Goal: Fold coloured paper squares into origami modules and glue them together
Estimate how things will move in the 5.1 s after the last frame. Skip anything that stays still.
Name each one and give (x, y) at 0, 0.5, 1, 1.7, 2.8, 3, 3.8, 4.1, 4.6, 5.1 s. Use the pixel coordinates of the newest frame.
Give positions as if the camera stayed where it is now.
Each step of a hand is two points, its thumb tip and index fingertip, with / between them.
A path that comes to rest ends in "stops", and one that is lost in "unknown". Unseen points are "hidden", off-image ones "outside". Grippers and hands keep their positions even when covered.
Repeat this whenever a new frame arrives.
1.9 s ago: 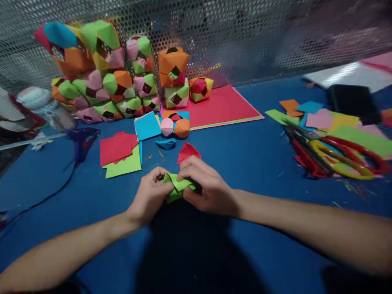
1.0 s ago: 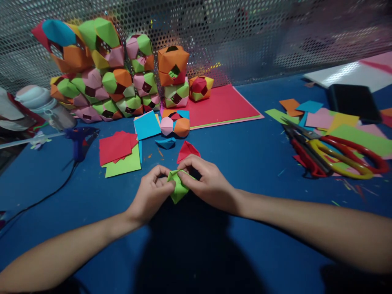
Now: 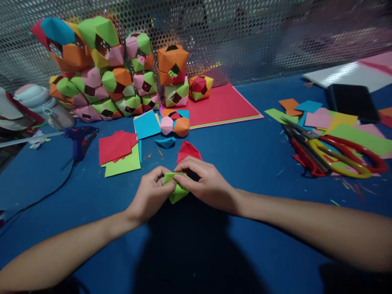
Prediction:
green folded paper module: (177, 188) (181, 194) (174, 181) (168, 176) (162, 169) (161, 167) (168, 164) (167, 172) (173, 168) (177, 173)
red folded paper module: (188, 151) (188, 151) (188, 151) (188, 151) (188, 151) (188, 154) (174, 174) (175, 177) (171, 178) (173, 181)
left hand: (179, 181)/(175, 180) (178, 184)/(178, 186) (174, 175)/(169, 176) (168, 173)/(162, 170) (164, 168)/(159, 160) (163, 166)/(159, 158) (166, 167)/(173, 157) (178, 176)/(177, 161) (168, 173)/(171, 163) (175, 175)/(177, 169)
right hand: (177, 176)/(175, 177) (175, 177)/(176, 183) (178, 174)/(176, 177) (176, 176)/(177, 178) (192, 139)/(192, 137) (191, 149)/(192, 150) (179, 161)/(180, 163) (177, 165)/(178, 167) (174, 169)/(174, 165) (175, 171)/(181, 176)

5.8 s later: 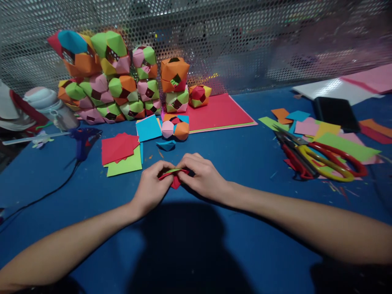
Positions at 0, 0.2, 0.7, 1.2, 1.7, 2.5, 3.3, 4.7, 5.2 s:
green folded paper module: (173, 171) (168, 167) (167, 167) (167, 165) (172, 186) (170, 190) (170, 189) hidden hidden
left hand: (171, 176)/(176, 172) (173, 170)/(173, 169) (174, 170)/(170, 168) (173, 170)/(167, 171) (174, 172)/(170, 174) (175, 175)/(169, 177) (173, 175)/(169, 177) unknown
right hand: (179, 170)/(178, 175) (177, 170)/(178, 168) (180, 165)/(185, 169) (175, 173)/(178, 166) (179, 173)/(178, 171) (177, 171)/(176, 176) (177, 172)/(177, 178) (75, 152)/(90, 151) (65, 150)/(78, 152)

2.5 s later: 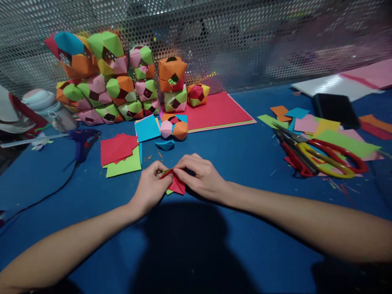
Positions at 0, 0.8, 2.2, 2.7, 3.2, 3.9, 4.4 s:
green folded paper module: (169, 190) (169, 190) hidden hidden (110, 169) (154, 179) (164, 200)
red folded paper module: (176, 183) (175, 182) hidden hidden (128, 204) (145, 180) (155, 198)
blue hot glue gun: (83, 140) (83, 140) (81, 147) (71, 150) (158, 196) (177, 174) (171, 179)
right hand: (176, 171)/(175, 176) (176, 172)/(176, 178) (74, 154)/(89, 153) (63, 152)/(76, 153) (146, 190)/(148, 192) (174, 184)/(172, 179) (161, 190)/(167, 179)

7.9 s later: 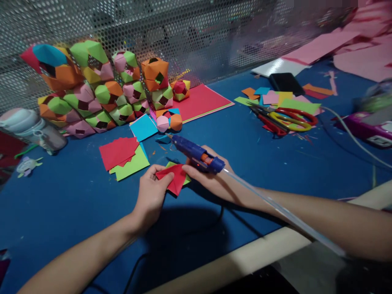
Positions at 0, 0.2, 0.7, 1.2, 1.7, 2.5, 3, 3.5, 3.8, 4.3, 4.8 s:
green folded paper module: (186, 179) (176, 171) (163, 161) (164, 161) (162, 160) (163, 162) (163, 161) (175, 173) (182, 184) (181, 187) (195, 192)
red folded paper module: (175, 178) (166, 171) (166, 176) (165, 176) (165, 174) (166, 177) (165, 175) (165, 173) (170, 182) (170, 186) (184, 190)
blue hot glue gun: (199, 155) (205, 159) (188, 178) (188, 179) (191, 176) (188, 180) (192, 177) (214, 148) (220, 133) (220, 137) (220, 137)
left hand: (176, 173)/(168, 172) (166, 167)/(158, 166) (167, 168)/(160, 167) (167, 168)/(162, 168) (165, 168)/(160, 166) (167, 169)/(162, 168) (166, 168)/(161, 167) (167, 169)/(159, 167) (172, 176)/(164, 175) (172, 181)/(165, 181) (185, 184)/(179, 184)
right hand: (186, 168)/(192, 163) (193, 168)/(198, 163) (191, 185)/(192, 184) (191, 186)/(191, 184) (192, 184)/(195, 182) (192, 186)/(193, 184) (194, 184)/(196, 182) (202, 156)/(206, 158) (211, 139)/(216, 137) (224, 159)/(250, 167) (193, 175)/(194, 174)

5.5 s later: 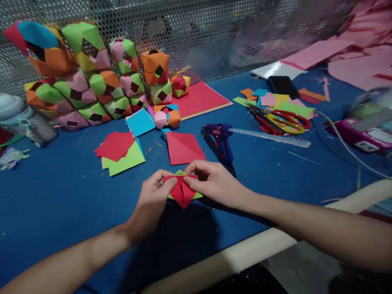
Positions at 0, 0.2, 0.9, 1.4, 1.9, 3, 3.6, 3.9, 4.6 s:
green folded paper module: (194, 194) (194, 194) (197, 197) (195, 190) (190, 203) (176, 175) (160, 161) (173, 176) (169, 161)
red folded paper module: (182, 190) (182, 190) (184, 195) (183, 191) (187, 193) (181, 191) (164, 172) (165, 175) (161, 160)
blue hot glue gun: (219, 136) (219, 136) (219, 136) (219, 136) (219, 136) (219, 136) (219, 136) (215, 132) (199, 145)
left hand: (177, 177)/(178, 182) (177, 177)/(177, 183) (180, 180)/(180, 183) (176, 179)/(176, 183) (183, 185)/(181, 183) (181, 180)/(180, 181) (166, 166)/(160, 167) (165, 166)/(161, 169) (160, 155)/(157, 156)
right hand: (186, 181)/(188, 182) (187, 181)/(185, 180) (187, 179)/(188, 185) (188, 175)/(182, 176) (188, 180)/(183, 183) (185, 179)/(184, 184) (224, 153)/(242, 158) (210, 143)/(216, 148) (193, 155)/(193, 155)

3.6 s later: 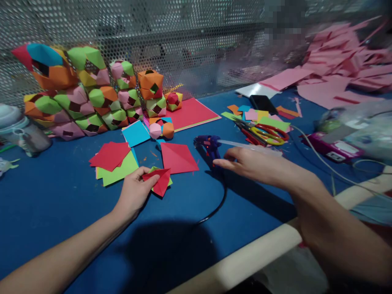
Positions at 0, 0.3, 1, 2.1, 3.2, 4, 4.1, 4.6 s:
green folded paper module: (156, 170) (168, 185) (164, 170) (157, 161) stops
red folded paper module: (160, 181) (160, 184) (156, 169) (159, 175) stops
blue hot glue gun: (208, 145) (207, 143) (190, 153) (176, 170) (180, 169) stops
left hand: (162, 175)/(156, 176) (161, 176)/(157, 179) (155, 164)/(153, 165) (159, 169)/(159, 169) stops
right hand: (216, 163)/(233, 167) (203, 153)/(208, 158) (187, 165)/(187, 165) (184, 178)/(185, 177) stops

